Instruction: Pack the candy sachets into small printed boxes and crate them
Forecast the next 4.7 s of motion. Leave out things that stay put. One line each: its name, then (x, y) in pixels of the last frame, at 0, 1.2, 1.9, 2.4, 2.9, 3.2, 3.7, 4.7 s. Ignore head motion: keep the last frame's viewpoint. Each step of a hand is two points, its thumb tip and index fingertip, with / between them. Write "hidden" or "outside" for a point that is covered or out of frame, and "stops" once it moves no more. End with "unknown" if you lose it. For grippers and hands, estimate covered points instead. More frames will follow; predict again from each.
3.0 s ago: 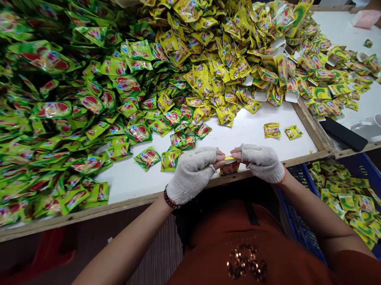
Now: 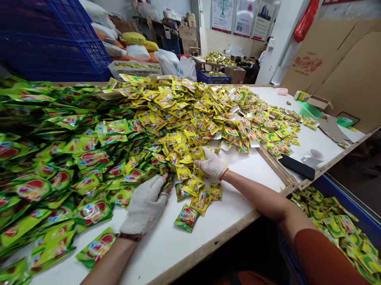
small yellow printed box: hidden hidden (148, 265) (148, 265) (173, 252) (178, 246) (154, 154) (154, 154)
small yellow printed box: hidden hidden hidden (210, 191) (216, 225) (216, 225) (178, 167) (178, 167)
small yellow printed box: hidden hidden hidden (200, 161) (197, 181) stops
left hand: (167, 186)/(168, 176) (136, 188)/(139, 175) (119, 218)/(77, 213) (157, 162)/(147, 138) (158, 232)/(157, 232) (175, 240)/(163, 253) (180, 223)/(181, 231) (191, 205)/(188, 217)
right hand: (191, 164)/(191, 152) (206, 145)/(205, 129) (194, 220)/(173, 200) (201, 147)/(199, 134) (213, 231)/(214, 219) (215, 227)/(217, 220) (221, 188)/(216, 189) (208, 205)/(212, 211)

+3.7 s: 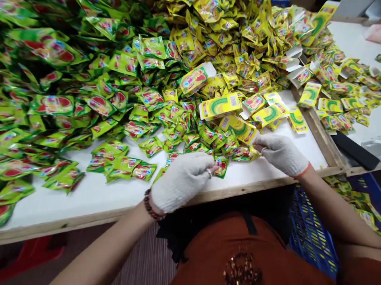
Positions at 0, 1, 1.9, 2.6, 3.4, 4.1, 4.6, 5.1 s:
small yellow printed box: (220, 106) (220, 106) (232, 103) (221, 158) (229, 167) (232, 178) stops
bunch of candy sachets: hidden (237, 164) (251, 157) (245, 157) (239, 162) hidden hidden hidden
bunch of candy sachets: hidden hidden hidden hidden hidden hidden (246, 142) (258, 143)
left hand: (214, 163)/(213, 170) (225, 151)/(221, 161) (233, 125)/(233, 103) (219, 170)/(211, 131) (220, 174)/(225, 154) (228, 183)/(232, 163) (237, 167)/(232, 168) (253, 159)/(255, 158)
right hand: (256, 145)/(249, 146) (242, 157)/(245, 164) (243, 158)/(243, 151) (241, 156)/(236, 148) (239, 164)/(233, 162) (237, 189)/(230, 192) (249, 142)/(244, 138) (257, 149)/(257, 141)

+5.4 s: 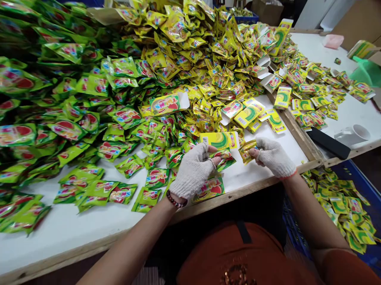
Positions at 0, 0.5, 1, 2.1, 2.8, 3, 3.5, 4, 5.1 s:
small yellow printed box: (218, 141) (218, 141) hidden (220, 164) (223, 170) (227, 177) (224, 170) (228, 170) (238, 178)
bunch of candy sachets: (248, 151) (232, 159) (249, 155) (233, 157) hidden hidden hidden hidden hidden
left hand: (223, 157)/(218, 154) (226, 160)/(222, 159) (217, 139)/(219, 135) (216, 172)/(219, 154) (222, 177)/(221, 155) (226, 183)/(227, 162) (216, 170)/(218, 160) (215, 168)/(223, 160) (215, 152)/(214, 145)
right hand: (246, 150)/(249, 152) (227, 160)/(231, 155) (251, 151)/(251, 148) (231, 153)/(228, 151) (231, 174)/(225, 175) (231, 183)/(229, 190) (233, 167)/(230, 167) (233, 170)/(235, 174) (233, 143)/(239, 138)

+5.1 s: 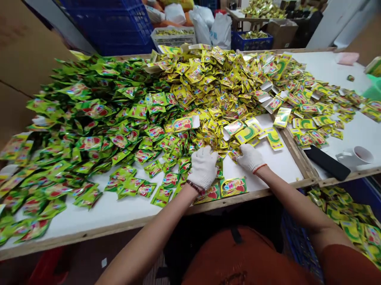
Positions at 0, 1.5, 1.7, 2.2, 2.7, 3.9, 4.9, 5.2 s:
small yellow printed box: (185, 123) (185, 123) (185, 123) (187, 121) (207, 170) (209, 190) (201, 192) (201, 192)
bunch of candy sachets: (235, 154) (221, 157) (220, 159) (225, 162) (223, 161) hidden hidden hidden
left hand: (216, 163)/(216, 157) (213, 158)/(210, 161) (218, 161)/(212, 159) (187, 129)/(186, 116) (206, 176)/(206, 161) (208, 195)/(214, 176) (191, 161)/(189, 154) (196, 162)/(191, 161)
right hand: (234, 156)/(239, 152) (225, 150)/(228, 153) (221, 154)/(227, 156) (221, 162)/(225, 156) (219, 159)/(223, 156) (216, 195)/(213, 198) (222, 156)/(227, 155) (222, 157)/(226, 154)

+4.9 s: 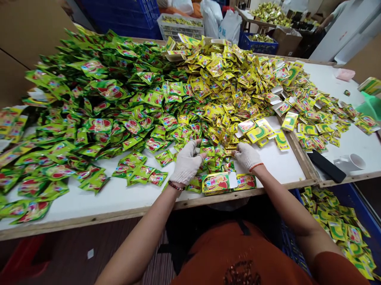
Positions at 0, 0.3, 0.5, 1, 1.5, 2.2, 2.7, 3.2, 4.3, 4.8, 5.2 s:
small yellow printed box: (258, 133) (258, 133) (258, 133) (258, 133) (258, 133) (259, 133) (250, 142) (223, 158) (227, 165) (227, 164) (228, 167)
bunch of candy sachets: hidden hidden (235, 152) (231, 151) (234, 154) (250, 143) (268, 134) (249, 152) (242, 161) (239, 162) hidden
left hand: (208, 153)/(205, 146) (213, 154)/(206, 153) (213, 155)/(207, 151) (216, 156)/(209, 150) (219, 159)/(216, 150) (233, 157)/(230, 152) (236, 147)/(233, 144) (229, 163)/(221, 151) (226, 170)/(226, 155) (227, 170)/(224, 155) (231, 171)/(226, 156)
right hand: (232, 152)/(236, 151) (232, 153)/(235, 150) (238, 151)/(239, 153) (235, 151)/(234, 150) (238, 155)/(240, 160) (252, 142)/(249, 141) (268, 134)/(264, 135) (253, 148)/(250, 145) (242, 160)/(244, 164) (238, 158)/(244, 162) (238, 161)/(238, 161)

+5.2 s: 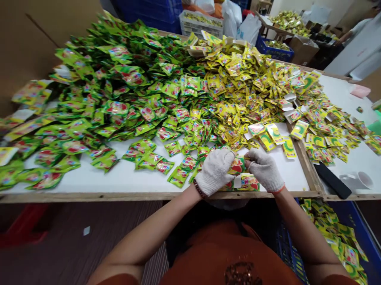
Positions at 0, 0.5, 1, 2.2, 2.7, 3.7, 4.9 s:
small yellow printed box: (236, 165) (224, 159) (203, 172) (180, 181) stops
bunch of candy sachets: hidden hidden hidden (235, 151) (230, 157) (237, 158) (221, 157)
left hand: (236, 171)/(232, 155) (224, 167)/(221, 149) (207, 183)/(205, 165) (235, 151)/(231, 153) (227, 151)/(227, 154) (203, 151)/(201, 148) (216, 151)/(211, 146)
right hand: (245, 161)/(245, 161) (236, 170)/(234, 156) (238, 159)/(235, 161) (236, 155)/(237, 147) (227, 152)/(233, 156) (239, 152)/(242, 162) (224, 155)/(225, 158)

